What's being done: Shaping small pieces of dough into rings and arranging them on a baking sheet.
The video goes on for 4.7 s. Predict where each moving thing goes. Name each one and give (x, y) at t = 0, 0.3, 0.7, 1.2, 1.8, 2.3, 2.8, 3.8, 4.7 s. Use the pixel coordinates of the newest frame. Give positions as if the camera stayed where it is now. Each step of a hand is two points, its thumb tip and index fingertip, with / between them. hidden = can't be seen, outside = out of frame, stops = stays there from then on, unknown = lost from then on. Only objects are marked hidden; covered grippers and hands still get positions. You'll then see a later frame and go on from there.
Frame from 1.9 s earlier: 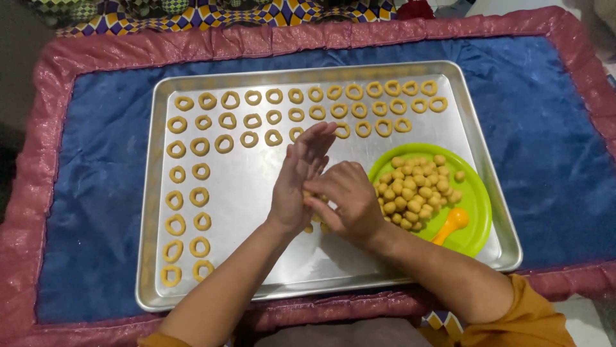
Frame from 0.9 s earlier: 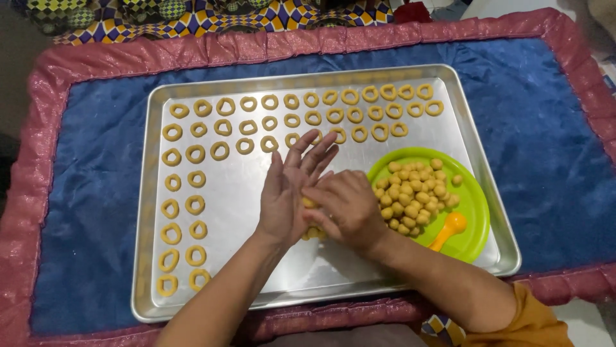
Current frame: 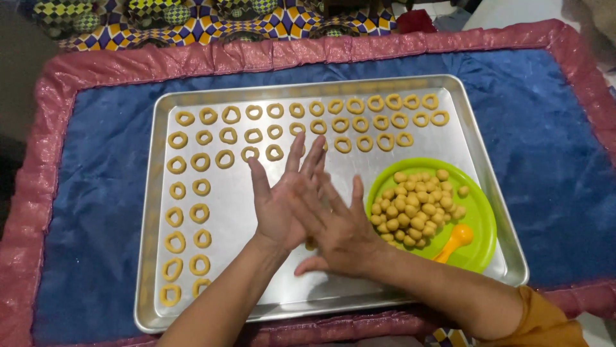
left hand: (248, 161)/(304, 134) (258, 164)/(314, 138) (245, 159)/(305, 137) (243, 161)/(300, 133) (241, 159)/(304, 132) (240, 156)/(315, 133) stops
right hand: (291, 269)/(290, 195) (297, 285)/(289, 202) (292, 278)/(290, 192) (291, 292)/(284, 211) (291, 288)/(282, 211) (295, 256)/(295, 185) (295, 247)/(293, 179) (294, 258)/(294, 183) (296, 267)/(288, 195)

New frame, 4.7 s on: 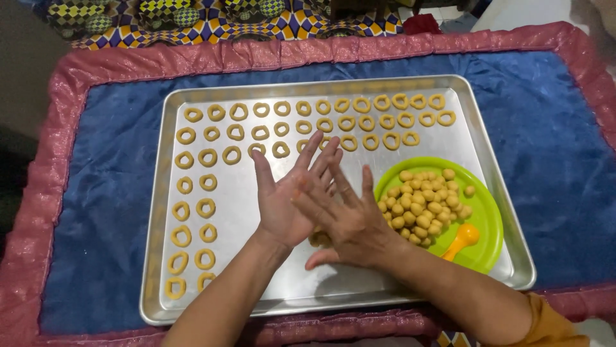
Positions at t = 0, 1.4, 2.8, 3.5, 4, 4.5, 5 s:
small yellow dough piece: hidden hidden (305, 192) (322, 194) (320, 194) (321, 191) (322, 188)
left hand: (251, 153)/(322, 134) (259, 152)/(329, 141) (263, 151)/(332, 144) (258, 151)/(333, 136) (253, 151)/(332, 132) (254, 154)/(329, 136) (252, 154)/(335, 132)
right hand: (301, 265)/(294, 194) (294, 274)/(286, 202) (295, 252)/(305, 173) (314, 238)/(320, 151) (327, 198)/(321, 149) (300, 267)/(296, 180) (301, 254)/(303, 171)

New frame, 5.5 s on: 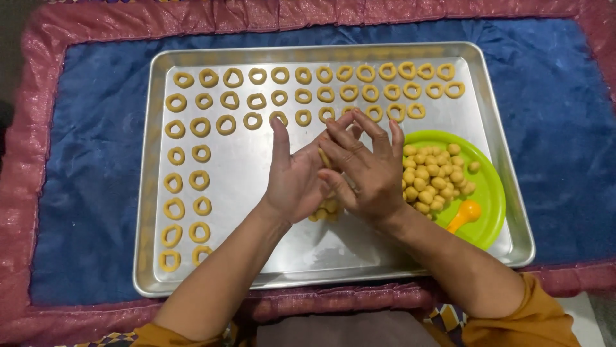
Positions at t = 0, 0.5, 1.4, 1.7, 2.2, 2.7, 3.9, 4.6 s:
small yellow dough piece: (325, 159) (332, 163) (343, 154) (345, 158) (347, 165) (362, 159) (461, 114) (452, 113)
left hand: (271, 121)/(354, 116) (335, 138)/(340, 138) (334, 143)/(333, 137) (336, 151)/(340, 145) (338, 159)/(341, 151) (349, 157)/(349, 141) (435, 106)/(446, 96) (352, 124)/(363, 108)
right hand: (318, 168)/(321, 139) (356, 145)/(343, 119) (351, 151)/(352, 140) (349, 155)/(355, 141) (341, 157)/(344, 148) (356, 149)/(359, 143) (458, 113)/(459, 108) (408, 138)/(403, 129)

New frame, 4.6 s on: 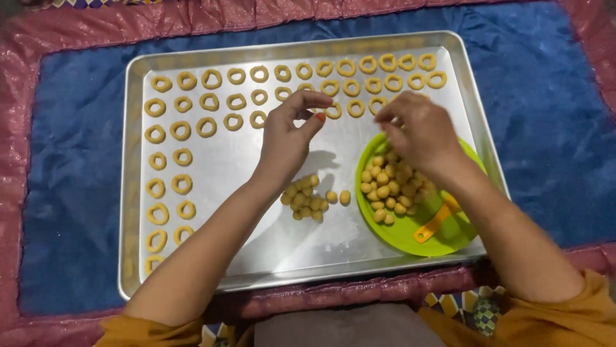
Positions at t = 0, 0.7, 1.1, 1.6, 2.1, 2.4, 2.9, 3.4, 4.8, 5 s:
small yellow dough piece: (427, 101) (411, 102) stops
left hand: (323, 118)/(333, 101) (248, 108)/(291, 90) (187, 118)/(259, 70) (213, 120)/(290, 84) (190, 114)/(273, 76) (194, 115)/(279, 80) (199, 115)/(282, 80) (226, 113)/(306, 91) (212, 116)/(290, 91) (224, 114)/(300, 91)
right hand: (385, 128)/(380, 119) (279, 184)/(270, 158) (268, 259)/(258, 178) (274, 223)/(278, 138) (268, 230)/(260, 152) (269, 231)/(262, 151) (279, 251)/(262, 166) (283, 201)/(290, 117) (276, 236)/(267, 148) (285, 222)/(284, 127)

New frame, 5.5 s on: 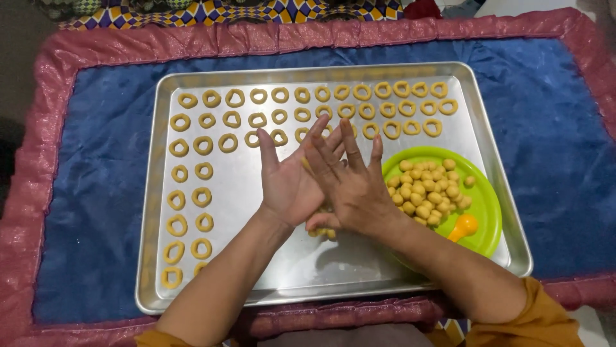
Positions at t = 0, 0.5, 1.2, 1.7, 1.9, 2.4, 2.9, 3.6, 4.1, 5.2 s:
small yellow dough piece: (307, 167) (302, 169) (300, 167) (312, 175) (317, 179) hidden hidden (317, 187) hidden (322, 177)
left hand: (253, 133)/(327, 115) (251, 133)/(323, 117) (255, 135)/(326, 119) (249, 134)/(324, 118) (257, 129)/(333, 118) (252, 132)/(326, 115) (252, 133)/(327, 114) (267, 133)/(341, 121) (257, 133)/(333, 114) (258, 132)/(334, 115)
right hand: (305, 234)/(306, 147) (301, 234)/(301, 153) (296, 233)/(299, 150) (297, 243)/(293, 163) (325, 217)/(326, 128) (296, 261)/(287, 175) (299, 255)/(290, 172) (317, 249)/(304, 154) (300, 245)/(305, 154) (320, 199)/(317, 145)

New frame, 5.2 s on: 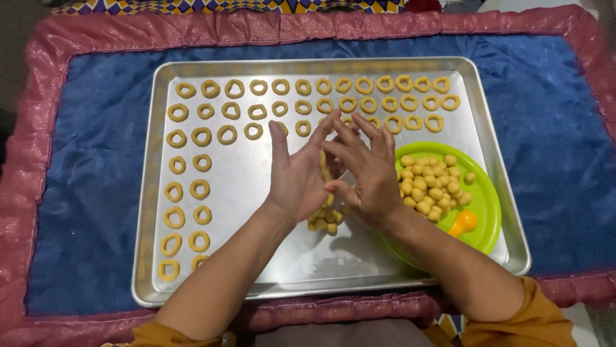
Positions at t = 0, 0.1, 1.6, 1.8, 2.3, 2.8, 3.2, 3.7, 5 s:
small yellow dough piece: (325, 173) (328, 174) (335, 146) (337, 151) (340, 156) (342, 160) (342, 157) (379, 142) (472, 123)
left hand: (262, 126)/(339, 111) (263, 126)/(341, 111) (321, 133)/(315, 123) (325, 138)/(325, 129) (331, 150)/(337, 137) (338, 157)/(344, 145) (332, 156)/(338, 141) (373, 152)/(373, 129) (460, 118)/(464, 117)
right hand: (323, 196)/(321, 141) (319, 204)/(319, 142) (352, 151)/(349, 139) (351, 151)/(348, 139) (348, 151)/(349, 142) (342, 150)/(345, 149) (344, 150)/(347, 147) (382, 137)/(385, 130) (483, 121)/(481, 120)

